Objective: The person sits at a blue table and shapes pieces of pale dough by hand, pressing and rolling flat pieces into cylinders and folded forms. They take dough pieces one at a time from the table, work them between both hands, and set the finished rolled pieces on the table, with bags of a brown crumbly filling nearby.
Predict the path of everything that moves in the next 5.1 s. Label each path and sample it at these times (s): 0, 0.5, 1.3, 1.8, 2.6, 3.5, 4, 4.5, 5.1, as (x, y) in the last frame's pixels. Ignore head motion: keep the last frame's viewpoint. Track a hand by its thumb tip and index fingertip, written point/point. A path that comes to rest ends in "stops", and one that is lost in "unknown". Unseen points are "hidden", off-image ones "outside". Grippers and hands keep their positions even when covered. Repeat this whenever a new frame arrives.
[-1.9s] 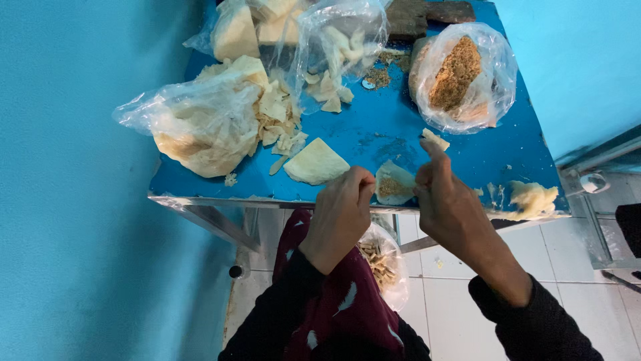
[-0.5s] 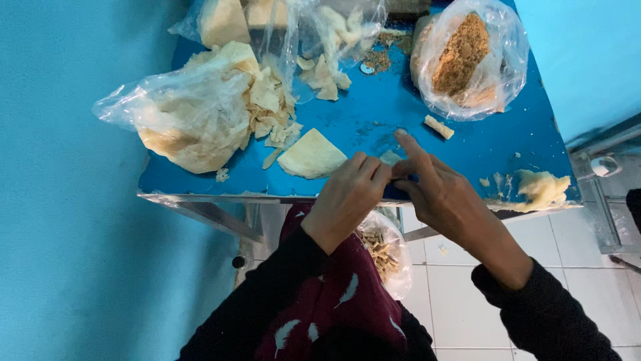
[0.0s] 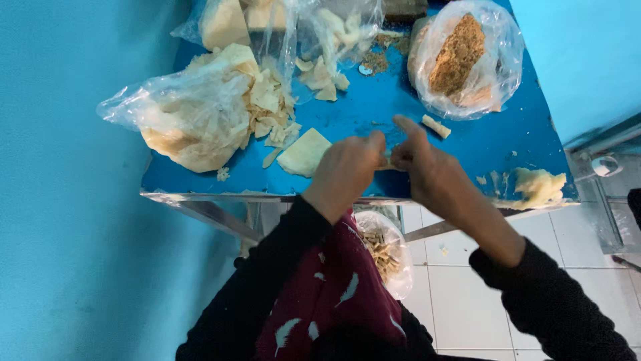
thin dough wrapper, filled roll: (388, 162) (391, 177) (424, 131) (464, 151) stops
small bunch of triangular dough wrappers: hidden hidden hidden (313, 153) (388, 161) (385, 164) stops
left hand: (383, 157)/(374, 151) (373, 192)/(374, 187) (295, 150)/(291, 122) (304, 146)/(287, 120) (309, 153)/(293, 126) (367, 191)/(374, 179) (375, 193)/(377, 183) stops
right hand: (401, 164)/(399, 118) (406, 183)/(406, 137) (434, 135)/(438, 90) (330, 150)/(329, 109) (411, 163)/(417, 124) (394, 171)/(397, 137) (396, 165)/(399, 139) (396, 164)/(402, 141) (387, 178)/(395, 143)

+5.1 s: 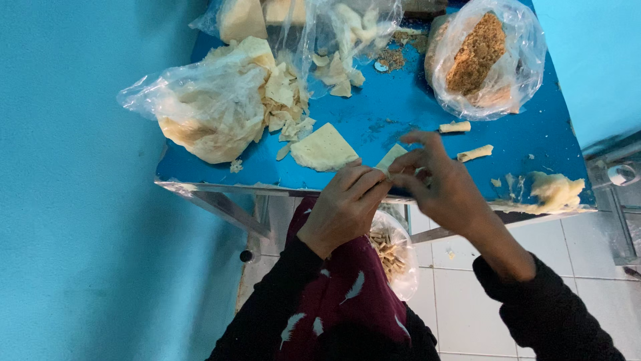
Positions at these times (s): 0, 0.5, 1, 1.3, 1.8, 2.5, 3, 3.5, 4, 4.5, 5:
thin dough wrapper, filled roll: hidden hidden hidden hidden hidden hidden hidden hidden (414, 191) (480, 184) (419, 179)
small bunch of triangular dough wrappers: (394, 162) (393, 164) (401, 165) (400, 167) (403, 166) (402, 169) (411, 170) (405, 180) (391, 186) (326, 151) (307, 148)
left hand: (384, 196)/(389, 182) (384, 195)/(390, 183) (385, 193)/(387, 186) (392, 197)/(396, 171) (390, 191)/(381, 187) (390, 174)/(401, 158) (408, 192)/(406, 161) (399, 193)/(405, 160) (377, 174)/(384, 170) (320, 127)/(317, 124) (400, 208)/(404, 193)
right hand: (397, 178)/(407, 143) (395, 176)/(402, 142) (404, 163)/(409, 136) (406, 165)/(410, 138) (412, 162)/(414, 134) (424, 182)/(444, 149) (413, 184)/(439, 152) (417, 185)/(440, 157) (429, 180)/(445, 150) (497, 176)/(510, 147) (507, 191)/(496, 168)

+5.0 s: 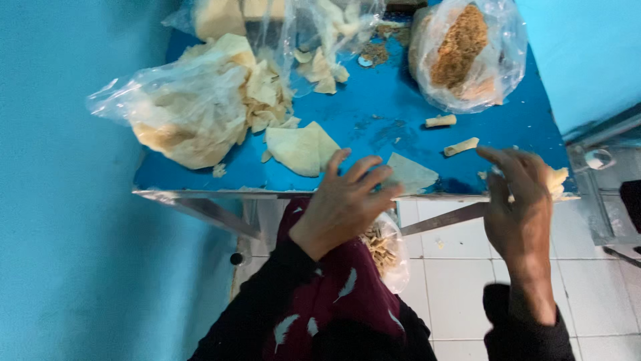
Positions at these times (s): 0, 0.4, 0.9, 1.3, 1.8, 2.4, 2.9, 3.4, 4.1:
thin dough wrapper, filled roll: (409, 174) (387, 172) (388, 172) (387, 173) (393, 172) (399, 174) (396, 174) (396, 175) (383, 174)
left hand: (391, 204)/(394, 188) (377, 202)/(378, 184) (375, 204)/(380, 186) (376, 204)/(378, 186) (378, 204)/(386, 187) (385, 201)/(392, 189) (378, 200)/(388, 189) (374, 184)/(369, 179) (370, 179)/(360, 175)
right hand: (495, 182)/(483, 160) (536, 245)/(521, 198) (527, 216)/(514, 192) (536, 229)/(508, 195) (439, 179)/(396, 157) (423, 169)/(388, 153) (476, 134)/(447, 119) (436, 62)/(451, 25) (385, 181)/(389, 154)

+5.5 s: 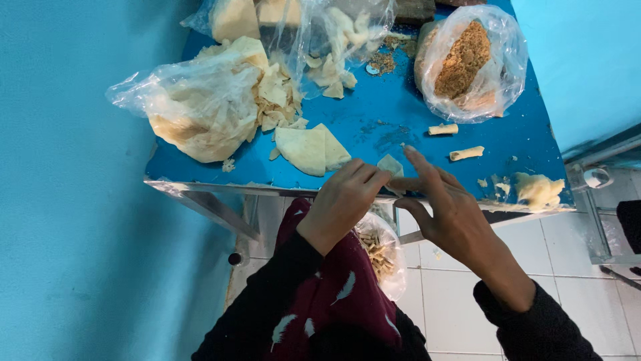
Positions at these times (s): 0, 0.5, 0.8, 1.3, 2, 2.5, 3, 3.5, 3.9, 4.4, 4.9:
thin dough wrapper, filled roll: (392, 173) (390, 168) (391, 167) (389, 165) (388, 173) (386, 161) (446, 143) stops
small bunch of triangular dough wrappers: (301, 149) (301, 149) (301, 149) (301, 149) (301, 149) (309, 151) (316, 152) (333, 129) (322, 135) (371, 142) (388, 158)
left hand: (373, 186)/(381, 180) (379, 184)/(381, 179) (380, 180)/(382, 176) (379, 177)/(376, 174) (371, 198)/(369, 181) (316, 150)/(302, 126) (312, 139)/(304, 140) (310, 138)/(312, 137) (316, 140)/(314, 129) (377, 162)/(371, 149) (382, 167)/(377, 161)
right hand: (400, 207)/(409, 153) (395, 181)/(389, 126) (404, 179)/(400, 140) (404, 180)/(405, 138) (420, 192)/(405, 163) (393, 167)/(396, 128) (347, 177)/(361, 119) (349, 131)/(369, 76) (343, 139)/(367, 81) (389, 160)/(425, 110) (399, 169)/(414, 130)

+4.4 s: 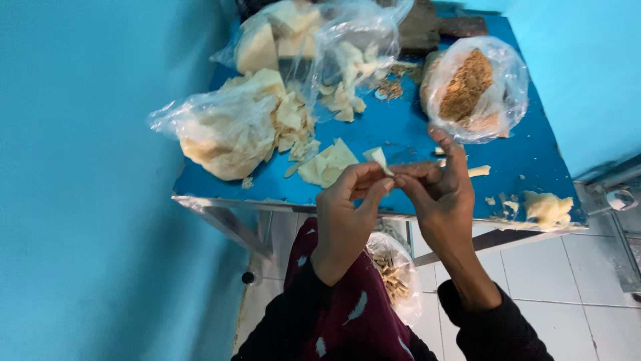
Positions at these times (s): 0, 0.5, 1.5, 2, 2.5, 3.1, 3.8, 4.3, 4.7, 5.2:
small bunch of triangular dough wrappers: (379, 160) (394, 176) (404, 199) (400, 205) (408, 214) (394, 198) (397, 195) (407, 197) (385, 200) (330, 166)
thin dough wrapper with torn edge: hidden hidden hidden hidden hidden hidden hidden hidden (411, 190) (448, 179)
left hand: (386, 179)/(380, 167) (391, 185)/(386, 179) (395, 203)/(379, 171) (387, 203)/(387, 188) (397, 208)/(398, 190) (396, 207)/(395, 196) (387, 205)/(393, 203) (377, 199)/(375, 202) (370, 199)/(364, 195) (321, 152)/(319, 141)
right hand: (398, 178)/(431, 131) (407, 187)/(421, 150) (432, 193)/(441, 153) (463, 196)/(442, 160) (418, 210)/(434, 170) (413, 212)/(448, 174) (409, 206)/(444, 167) (418, 201)/(457, 163) (423, 198)/(462, 163) (458, 174)/(486, 139)

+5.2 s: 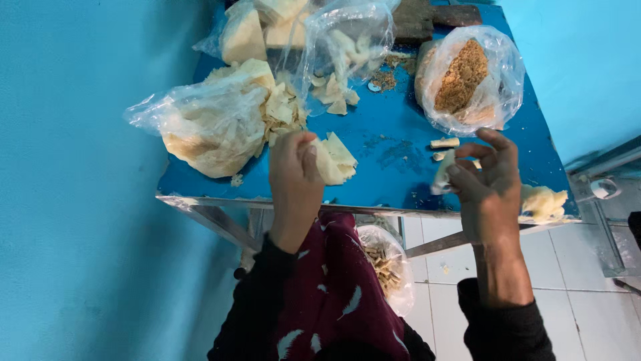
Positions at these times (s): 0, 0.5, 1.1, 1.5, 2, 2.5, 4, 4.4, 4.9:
thin dough wrapper with torn edge: (444, 173) (399, 174) (389, 184) (391, 183) (397, 184) (396, 186) (397, 184) stops
left hand: (313, 147)/(312, 136) (386, 198)/(384, 182) (376, 217)/(379, 198) (379, 215)/(383, 198) (380, 216)/(384, 199) (377, 216)/(381, 201) (374, 194)/(364, 195) (377, 193)/(377, 187) (384, 203)/(391, 193)
right hand: (453, 167)/(481, 132) (470, 194)/(492, 157) (538, 255)/(514, 217) (462, 207)/(419, 185) (439, 183)/(401, 160) (465, 95)/(464, 65) (442, 188)/(432, 148) (429, 184)/(425, 140) (416, 198)/(412, 146)

